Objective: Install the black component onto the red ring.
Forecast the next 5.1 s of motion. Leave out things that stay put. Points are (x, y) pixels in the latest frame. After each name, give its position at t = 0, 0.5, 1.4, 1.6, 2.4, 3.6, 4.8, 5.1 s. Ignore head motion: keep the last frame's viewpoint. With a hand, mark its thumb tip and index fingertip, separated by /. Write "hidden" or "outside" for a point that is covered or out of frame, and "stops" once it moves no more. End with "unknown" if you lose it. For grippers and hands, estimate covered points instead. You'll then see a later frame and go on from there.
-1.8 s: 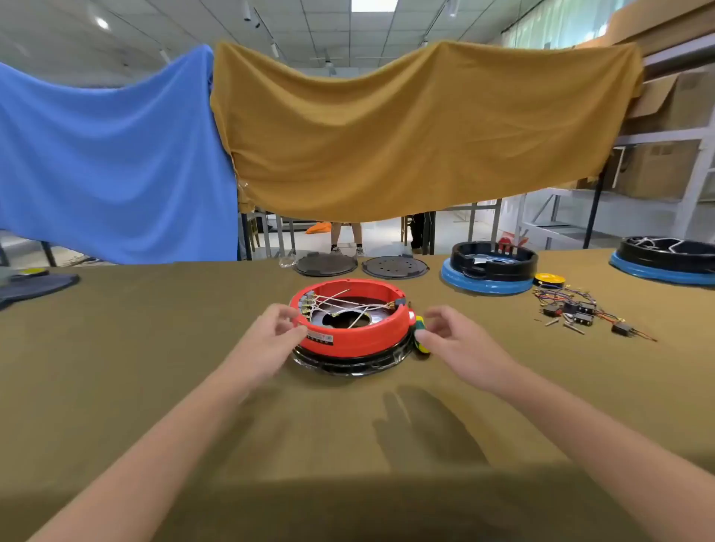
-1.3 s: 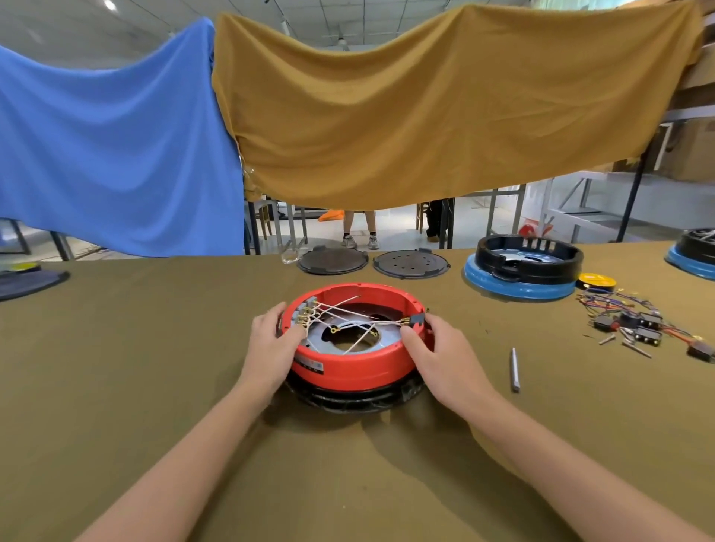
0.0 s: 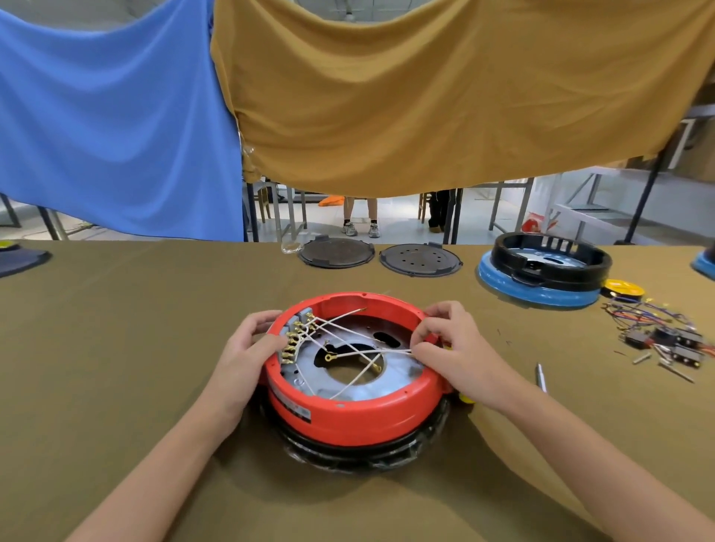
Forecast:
red ring housing with black base: (353, 373) (355, 380) (358, 387) (361, 388) (367, 389) (356, 409) (352, 420) (353, 420)
short white wire: hidden hidden hidden hidden hidden hidden (379, 338) (378, 373)
left hand: (286, 341)/(290, 319) (286, 350)/(294, 318) (290, 347)/(301, 320) (292, 348)/(306, 317) (298, 342)/(309, 321) (316, 324)/(334, 305) (412, 355)/(416, 364) (412, 355)/(415, 361)
right hand: (410, 348)/(409, 355) (414, 340)/(411, 359) (416, 344)/(405, 357) (414, 347)/(410, 361) (424, 347)/(425, 361) (421, 329)/(404, 313) (416, 317)/(397, 317) (417, 318)/(397, 318)

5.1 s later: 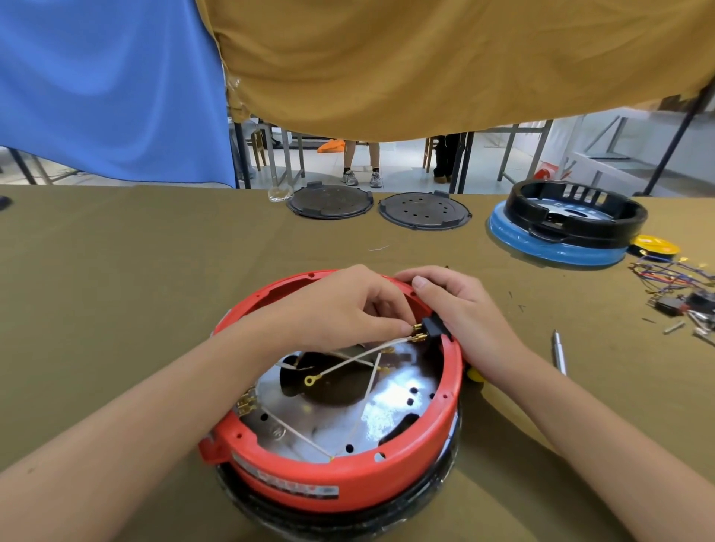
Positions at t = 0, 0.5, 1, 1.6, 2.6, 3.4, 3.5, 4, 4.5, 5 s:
red ring housing with black base: (338, 398) (339, 397) (338, 397) (336, 399) (333, 399) (332, 393) (332, 393) (332, 393) (326, 392) (318, 393)
short white wire: (369, 346) hidden hidden hidden (370, 296) (379, 282) (379, 283) (380, 287) (438, 258) (418, 283)
left hand: (410, 326)/(413, 334) (407, 331)/(409, 333) (416, 325)/(415, 334) (410, 329)/(406, 337) (377, 283)/(401, 287) (367, 287)/(375, 288) (364, 288)/(370, 291) (364, 278)/(371, 282) (307, 278)/(328, 264) (293, 267)/(323, 266)
right hand: (417, 281)/(394, 280) (418, 281)/(395, 280) (418, 284)/(396, 280) (419, 285)/(396, 281) (415, 284)/(395, 275) (399, 283)/(396, 279) (400, 285)/(397, 281) (400, 294)/(394, 296) (463, 266)/(455, 267) (449, 268)/(445, 277)

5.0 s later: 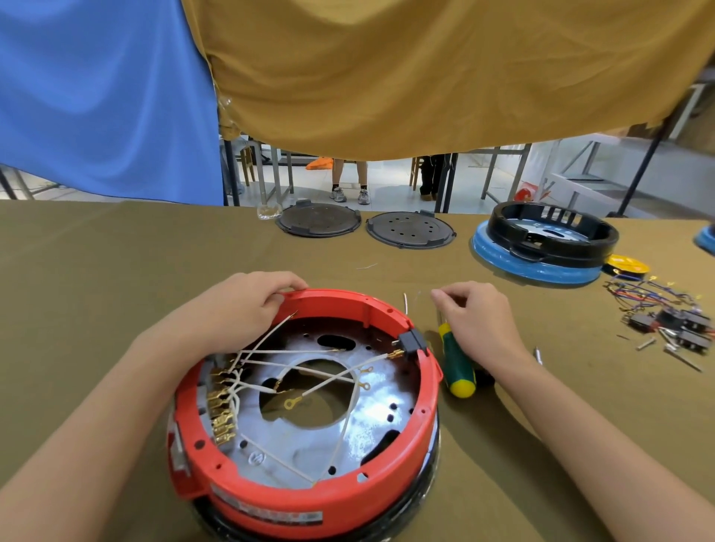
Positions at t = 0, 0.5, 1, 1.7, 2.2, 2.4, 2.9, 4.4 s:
red ring housing with black base: (306, 413) (307, 416) (301, 437) (305, 432) (326, 423) (329, 418) (354, 419) (363, 418)
white wire with ring terminal: (338, 374) (338, 374) (338, 374) (338, 374) (338, 374) (338, 374) (355, 351) hidden
left hand: (282, 287)/(312, 286) (290, 303)/(319, 281) (274, 312)/(300, 304) (253, 322)/(278, 312) (263, 318)/(287, 306) (279, 302)/(296, 293) (289, 307)/(312, 312) (296, 308)/(321, 303)
right hand: (435, 287)/(430, 296) (435, 329)/(427, 318) (382, 331)/(373, 318) (345, 307)/(346, 296) (334, 312)/(329, 313) (305, 297)/(321, 310) (308, 324)/(318, 333) (317, 320)/(330, 335)

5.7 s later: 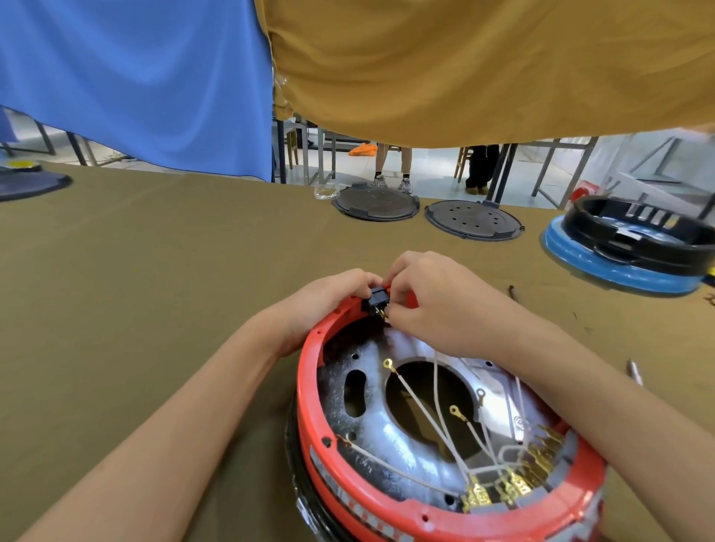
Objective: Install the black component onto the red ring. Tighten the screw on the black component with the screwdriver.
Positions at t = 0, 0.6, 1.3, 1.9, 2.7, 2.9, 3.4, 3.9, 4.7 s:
green and yellow screwdriver: hidden (537, 324) (410, 274) (351, 259) (286, 350) (286, 350) (286, 350) hidden hidden
slim silver metal tool: hidden (644, 398) (644, 398) (644, 398) (503, 250) (426, 254) (356, 281) (365, 302) (387, 306)
white wire with ring terminal: hidden (423, 328) hidden hidden hidden hidden (454, 352) stops
left hand: (375, 298)/(401, 300) (374, 293)/(395, 297) (415, 237)/(415, 252) (353, 263)/(342, 278) (395, 252)/(389, 250) (424, 268)/(434, 263) (370, 283)/(373, 284) (382, 297)/(382, 302) (380, 301)/(361, 308)
right hand: (389, 304)/(402, 322) (518, 337)/(560, 358) (413, 249)/(409, 258) (539, 272)/(557, 284) (484, 241)/(484, 246) (419, 249)/(415, 262) (398, 305)/(407, 310) (399, 307)/(402, 316) (397, 314)/(403, 320)

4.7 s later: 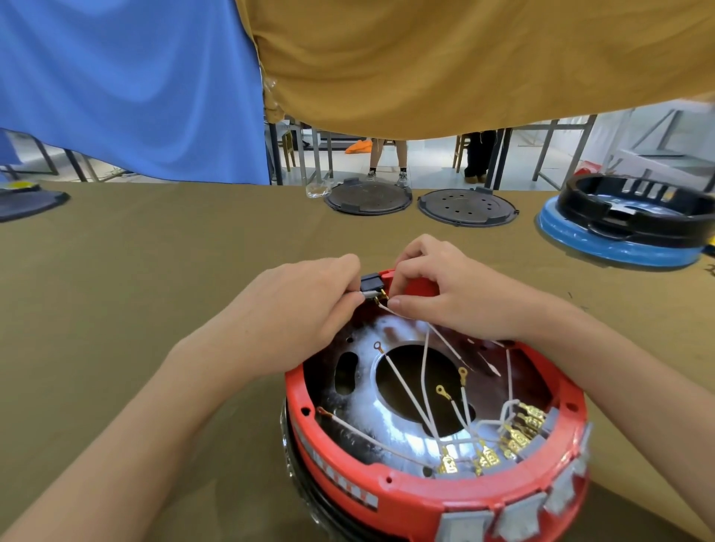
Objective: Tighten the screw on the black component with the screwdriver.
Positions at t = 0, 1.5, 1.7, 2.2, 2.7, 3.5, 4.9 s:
slim silver metal tool: (366, 295) (366, 292) (360, 291) (366, 292) (357, 290) stops
white wire with ring terminal: (447, 339) (466, 343) (462, 341) (455, 340) (454, 339) (446, 337) (447, 330)

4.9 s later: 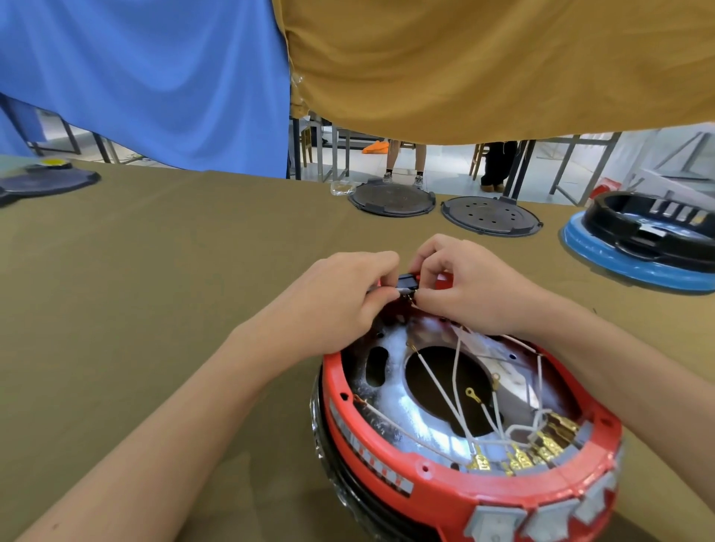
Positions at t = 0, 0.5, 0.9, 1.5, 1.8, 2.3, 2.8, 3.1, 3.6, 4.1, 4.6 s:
red ring housing with black base: (467, 409) (467, 410) (458, 400) (462, 403) (469, 402) (487, 420) stops
slim silver metal tool: (393, 291) (387, 292) (368, 274) (362, 269) (366, 267) (378, 261) (371, 302) (373, 303) (387, 303) (393, 306) (391, 308)
white wire with ring terminal: (475, 335) (481, 334) (471, 293) hidden hidden hidden hidden hidden hidden hidden hidden
left hand: (396, 287)/(384, 294) (394, 288)/(386, 293) (382, 270)/(377, 278) (383, 296)/(378, 299) (392, 289)/(381, 299) (375, 263)/(402, 256) (378, 308)/(384, 310) (381, 307)/(385, 309) (394, 304)/(398, 306) (399, 307)/(405, 308) (400, 310)/(408, 310)
right hand: (414, 296)/(431, 307) (417, 300)/(431, 312) (432, 242)/(434, 264) (496, 263)/(501, 277) (507, 262)/(517, 285) (405, 304)/(423, 311) (417, 308)/(425, 323) (420, 311)/(427, 327) (442, 294)/(443, 305) (443, 309)/(447, 318) (439, 287)/(439, 296)

